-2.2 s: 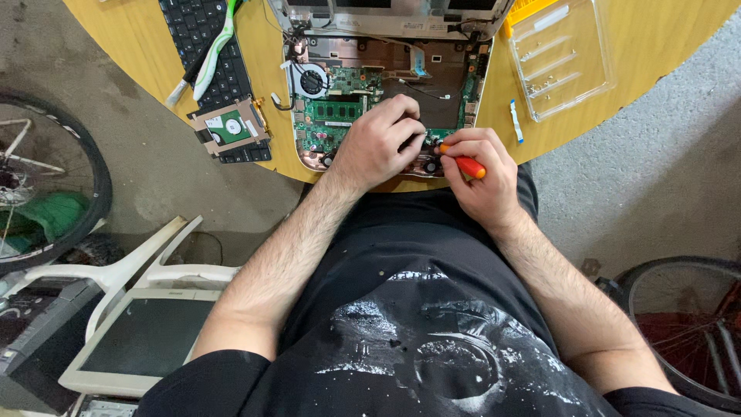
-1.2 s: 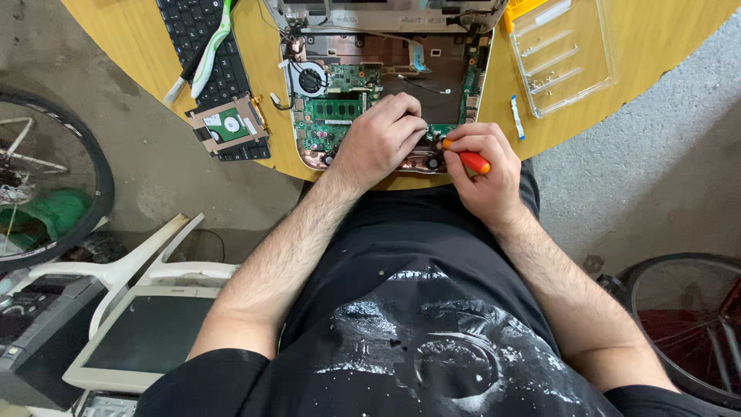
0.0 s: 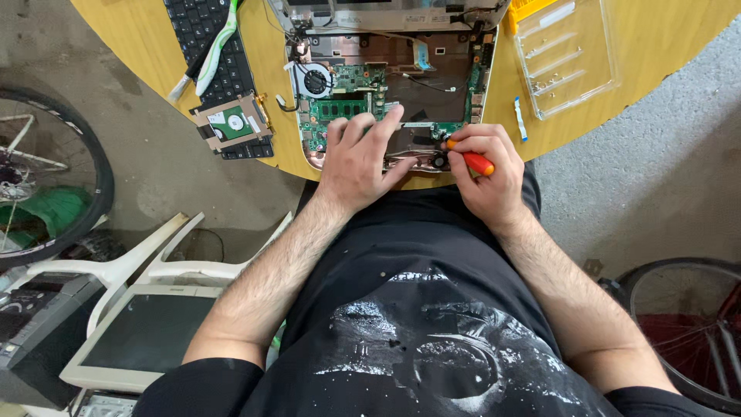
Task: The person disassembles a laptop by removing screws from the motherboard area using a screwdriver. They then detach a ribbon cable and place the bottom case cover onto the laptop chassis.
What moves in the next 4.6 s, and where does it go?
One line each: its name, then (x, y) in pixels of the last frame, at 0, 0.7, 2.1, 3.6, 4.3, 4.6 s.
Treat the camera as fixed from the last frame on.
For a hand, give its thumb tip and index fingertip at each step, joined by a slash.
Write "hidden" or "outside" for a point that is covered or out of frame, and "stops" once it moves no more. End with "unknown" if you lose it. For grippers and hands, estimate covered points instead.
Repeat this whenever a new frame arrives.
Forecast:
orange-red screwdriver: (470, 158) (474, 156) (520, 167) (497, 128) stops
white ribbon cable with blue ends: (520, 119) (520, 119) (520, 119) (522, 126) (405, 190) (409, 187)
left hand: (419, 157)/(400, 107) (433, 180)/(423, 121) (356, 181)/(354, 172) (373, 193)/(365, 196) (400, 193)/(403, 197) (403, 194)/(404, 196)
right hand: (449, 147)/(456, 146) (455, 145)/(461, 146) (518, 160)/(530, 174) (528, 139)/(538, 135) (419, 188)/(416, 178) (418, 188)/(417, 186)

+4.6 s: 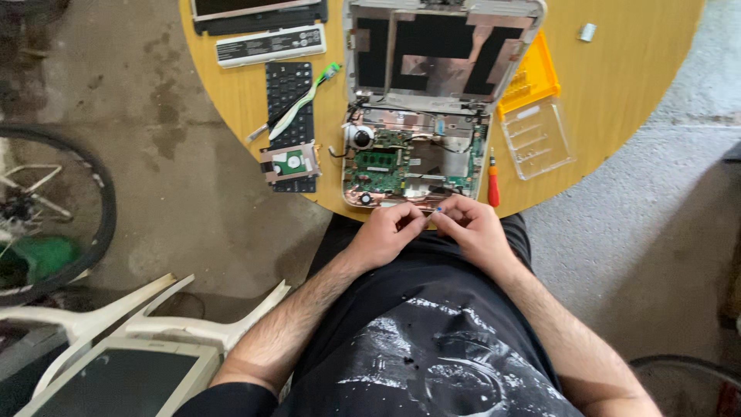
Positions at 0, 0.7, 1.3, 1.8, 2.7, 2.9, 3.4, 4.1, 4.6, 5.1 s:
orange-red screwdriver: (493, 182) (493, 182) (493, 182) (493, 182) (493, 182) (493, 182) (493, 182) (493, 182) (493, 182) (507, 191)
white ribbon cable with blue ends: (431, 212) (442, 222) (432, 225) (420, 220) (421, 205) (417, 200) (411, 198) (406, 185) (400, 172) (409, 176)
left hand: (424, 220)/(424, 224) (434, 225)/(430, 222) (431, 220)/(431, 221) (422, 218)/(422, 221) (420, 207)/(413, 212) (419, 205)/(417, 207) (422, 204)/(414, 196) (400, 180)/(400, 175) (393, 179)/(406, 172) (400, 171)/(403, 172)
right hand: (435, 219)/(434, 217) (452, 215)/(451, 214) (434, 215)/(435, 216) (427, 216)/(427, 214) (426, 218)/(430, 202) (423, 210)/(427, 198) (422, 201)/(424, 189) (418, 203)/(421, 193) (481, 194)/(497, 186) (507, 195)/(503, 185)

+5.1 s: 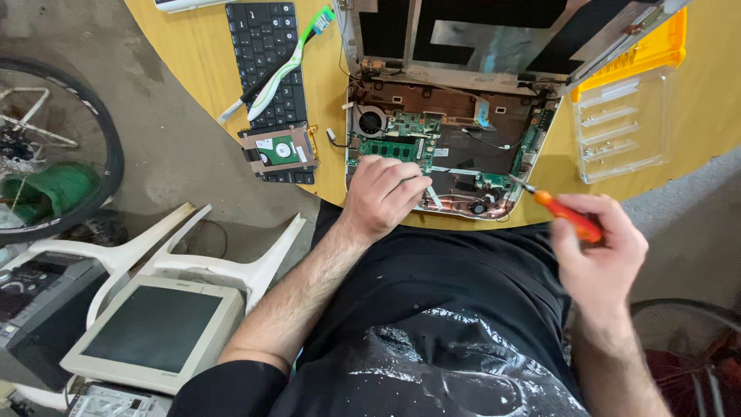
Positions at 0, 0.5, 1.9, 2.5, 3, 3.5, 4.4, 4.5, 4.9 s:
orange-red screwdriver: (564, 213) (482, 186) (464, 187) (462, 186) (466, 189) stops
white ribbon cable with blue ends: (434, 196) hidden (429, 167) stops
right hand: (562, 216)/(560, 203) (448, 184)/(474, 180) (439, 174)/(445, 174) (438, 174)/(440, 173) (443, 172)/(448, 175) stops

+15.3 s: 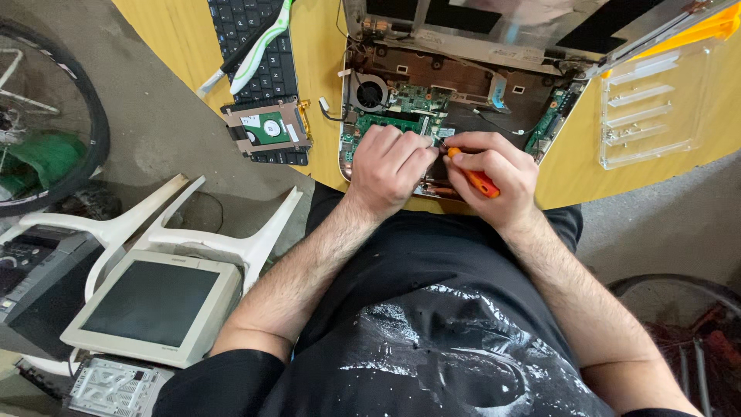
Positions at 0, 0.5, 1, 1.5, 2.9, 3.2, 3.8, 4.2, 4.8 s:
orange-red screwdriver: (472, 173) (481, 174) (480, 176) (527, 212) (546, 236) (575, 221) (553, 176) stops
left hand: (437, 145)/(426, 155) (437, 144)/(427, 155) (438, 148)/(431, 153) (433, 190)/(428, 174) (428, 207)/(428, 201) (422, 221)/(414, 219) (447, 178)/(415, 164) (434, 170)/(412, 165) (435, 162)/(435, 147)
right hand: (444, 161)/(451, 159) (450, 155)/(459, 162) (451, 155)/(462, 161) (493, 186)/(511, 195) (521, 214)/(533, 224) (567, 207)/(571, 218) (549, 178)/(554, 174) stops

